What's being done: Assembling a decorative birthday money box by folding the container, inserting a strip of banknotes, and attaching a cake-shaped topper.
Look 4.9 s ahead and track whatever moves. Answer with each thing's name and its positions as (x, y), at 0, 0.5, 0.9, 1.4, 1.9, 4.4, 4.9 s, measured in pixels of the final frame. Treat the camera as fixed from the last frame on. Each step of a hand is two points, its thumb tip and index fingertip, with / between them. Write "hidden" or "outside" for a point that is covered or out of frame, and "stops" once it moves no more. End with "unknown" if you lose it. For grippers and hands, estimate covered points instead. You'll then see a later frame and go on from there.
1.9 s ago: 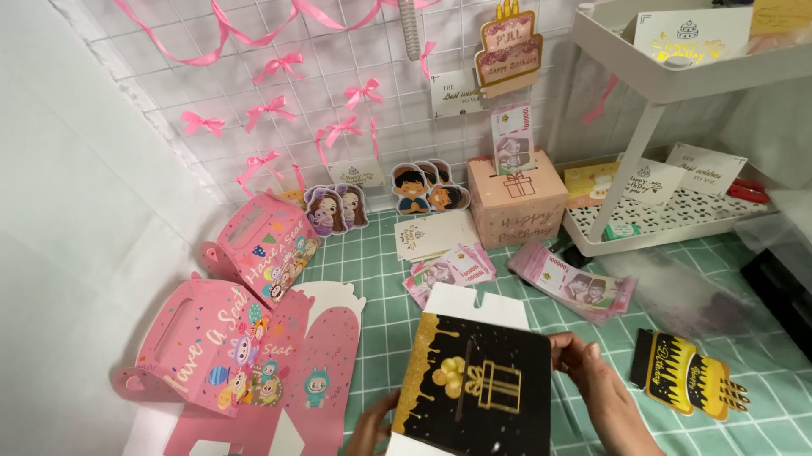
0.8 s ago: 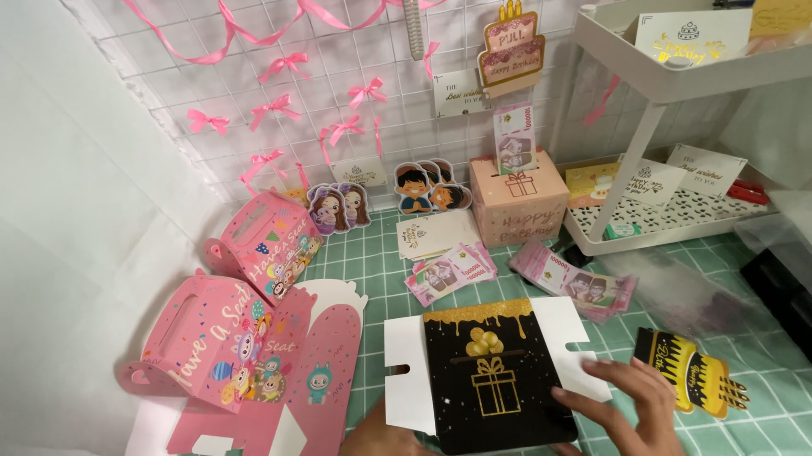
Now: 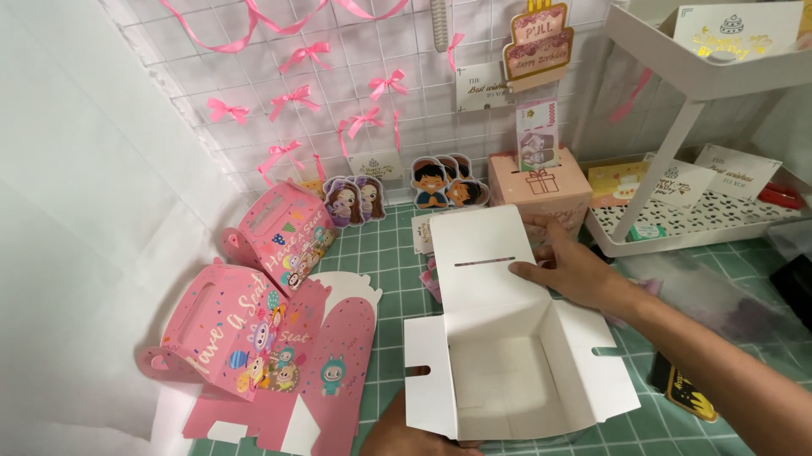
strip of pink banknotes in clear plastic sleeves: (598, 279) (598, 279) (598, 279) (598, 279) (598, 279) (606, 261) (639, 273)
left hand: (481, 455)/(468, 376) outside/(454, 370) stops
right hand: (513, 267)/(525, 223) (516, 270)/(521, 228) (494, 371)/(466, 349) (522, 397)/(459, 374) (508, 381)/(457, 360) (618, 291)/(637, 262) (652, 281)/(655, 267)

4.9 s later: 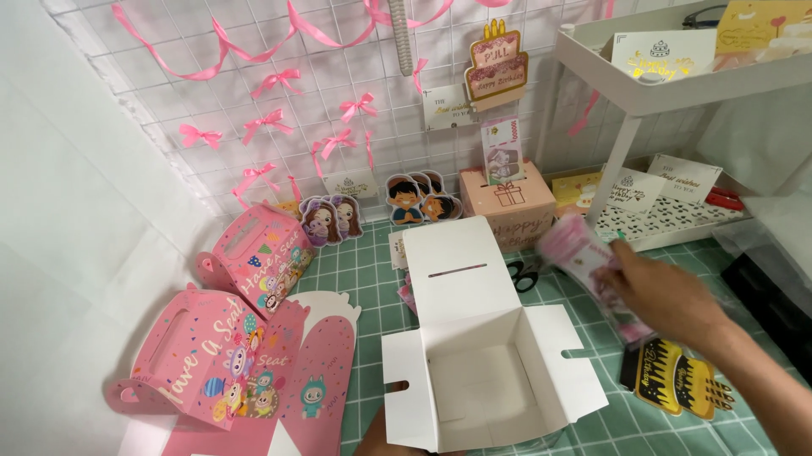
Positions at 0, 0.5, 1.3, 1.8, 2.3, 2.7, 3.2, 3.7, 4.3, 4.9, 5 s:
black and gold cardboard gift box: hidden (484, 363) (484, 363) (484, 363) (484, 363) (484, 363) (484, 363) (484, 363) (484, 363) (486, 340) (488, 353)
strip of pink banknotes in clear plastic sleeves: (596, 276) (533, 306) (483, 364) (463, 368) (468, 314) (482, 331) (470, 352) (484, 378) (481, 364) stops
right hand: (608, 283)/(610, 270) (524, 291)/(504, 269) (490, 326)/(472, 323) (482, 339)/(482, 344) (482, 290)/(471, 294) (493, 314)/(485, 293) (484, 353)/(475, 333) (498, 361)/(493, 340) (499, 315)/(488, 291) (518, 276)/(508, 234) (541, 299)/(511, 263)

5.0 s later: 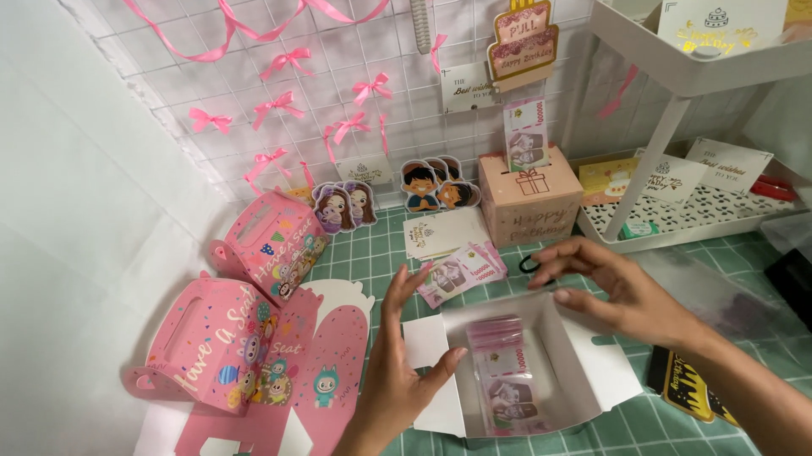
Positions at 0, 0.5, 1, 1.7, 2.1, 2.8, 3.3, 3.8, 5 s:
black and gold cardboard gift box: (514, 364) (521, 366) (502, 370) (524, 390) (531, 395) (520, 369) (536, 376) (520, 360) (501, 360)
strip of pink banknotes in clear plastic sleeves: (505, 376) (505, 376) (507, 405) (506, 392) (523, 408) (527, 391) (546, 396) (523, 380) (540, 392)
left hand: (461, 348)/(406, 272) (453, 390)/(437, 369) (451, 361)/(448, 331) (452, 321)/(456, 310) (453, 312)/(455, 296) (413, 381)/(390, 349) (475, 436)/(450, 325) (496, 416)/(453, 331) (488, 384)/(456, 320)
right hand: (569, 298)/(537, 258) (582, 339)/(564, 293) (548, 387)/(554, 380) (521, 353)/(517, 348) (526, 339)/(515, 339) (518, 327)/(499, 305) (527, 326)/(510, 305) (502, 308)/(474, 278) (523, 326)/(498, 317)

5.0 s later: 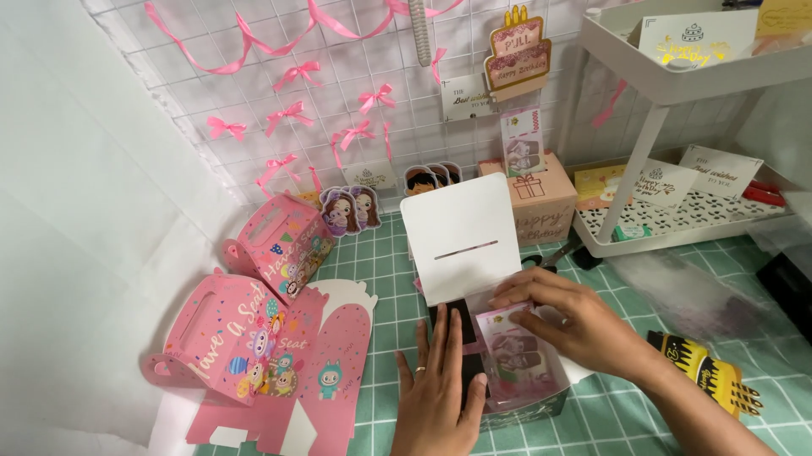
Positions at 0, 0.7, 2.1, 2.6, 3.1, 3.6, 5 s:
strip of pink banknotes in clear plastic sleeves: (515, 355) (515, 354) (492, 349) (491, 347) (492, 349) (491, 341) (496, 333)
left hand: (483, 373)/(454, 312) (491, 373)/(470, 304) (470, 340)/(475, 315) (471, 342)/(480, 321) (472, 340)/(481, 317) (473, 341)/(479, 315) (457, 298)/(409, 263)
right hand: (515, 315)/(491, 306) (518, 332)/(493, 325) (578, 354)/(613, 283) (551, 342)/(576, 286) (560, 356)/(531, 287) (515, 384)/(506, 315) (523, 303)/(497, 288)

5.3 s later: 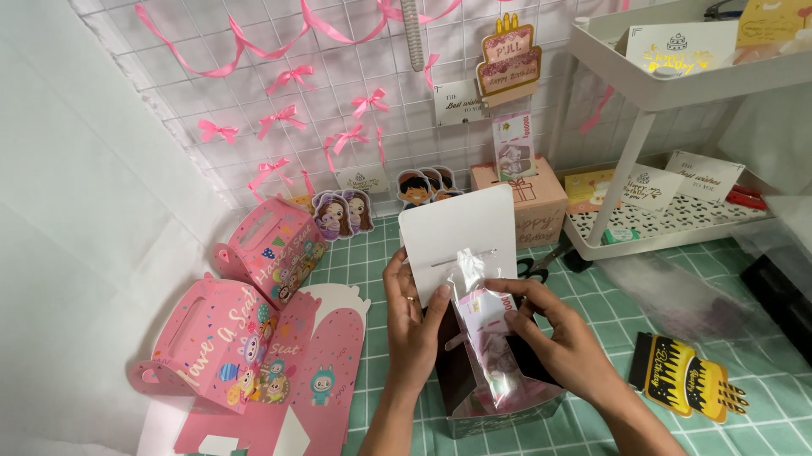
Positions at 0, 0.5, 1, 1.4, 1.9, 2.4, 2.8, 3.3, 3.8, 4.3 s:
left hand: (442, 288)/(407, 250) (431, 289)/(409, 254) (404, 231)/(415, 239) (413, 252)/(421, 229) (448, 288)/(441, 260) (433, 284)/(436, 257) (426, 285)/(434, 257) (433, 295)/(440, 278) (402, 290)/(456, 265) (405, 278)/(457, 277)
right hand: (509, 312)/(487, 284) (499, 321)/(484, 289) (497, 324)/(481, 296) (496, 327)/(481, 293) (503, 335)/(473, 291) (498, 334)/(478, 304) (498, 332)/(481, 303) (498, 327)/(482, 298) stops

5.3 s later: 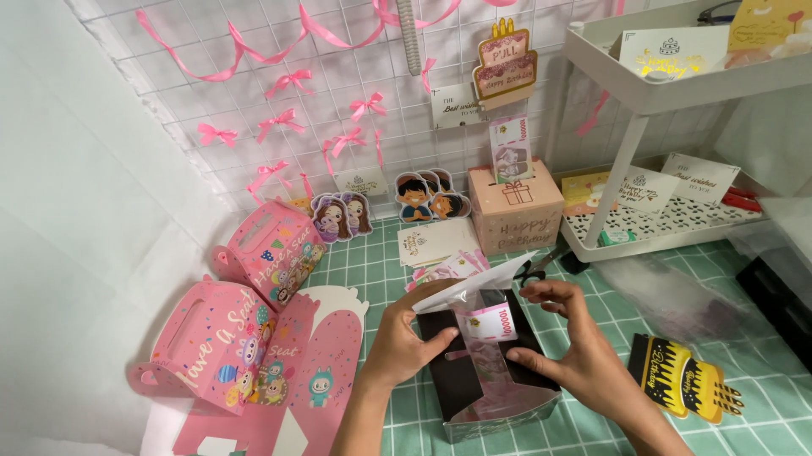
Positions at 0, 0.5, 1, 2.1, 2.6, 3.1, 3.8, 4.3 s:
strip of pink banknotes in clear plastic sleeves: (488, 327) (487, 328) (479, 331) (481, 297) (479, 319) (475, 310) (475, 317) (479, 316)
left hand: (456, 328)/(459, 283) (455, 331)/(465, 286) (454, 330)/(464, 289) (435, 354)/(467, 298) (451, 340)/(459, 284) (443, 293)/(450, 262) (430, 290)/(459, 293) (437, 305)/(465, 306)
right hand: (511, 353)/(533, 292) (501, 354)/(510, 306) (491, 336)/(484, 298) (559, 349)/(528, 343) (558, 399)/(530, 380) (548, 414)/(527, 387) (551, 412)/(526, 388) (533, 410)/(505, 369)

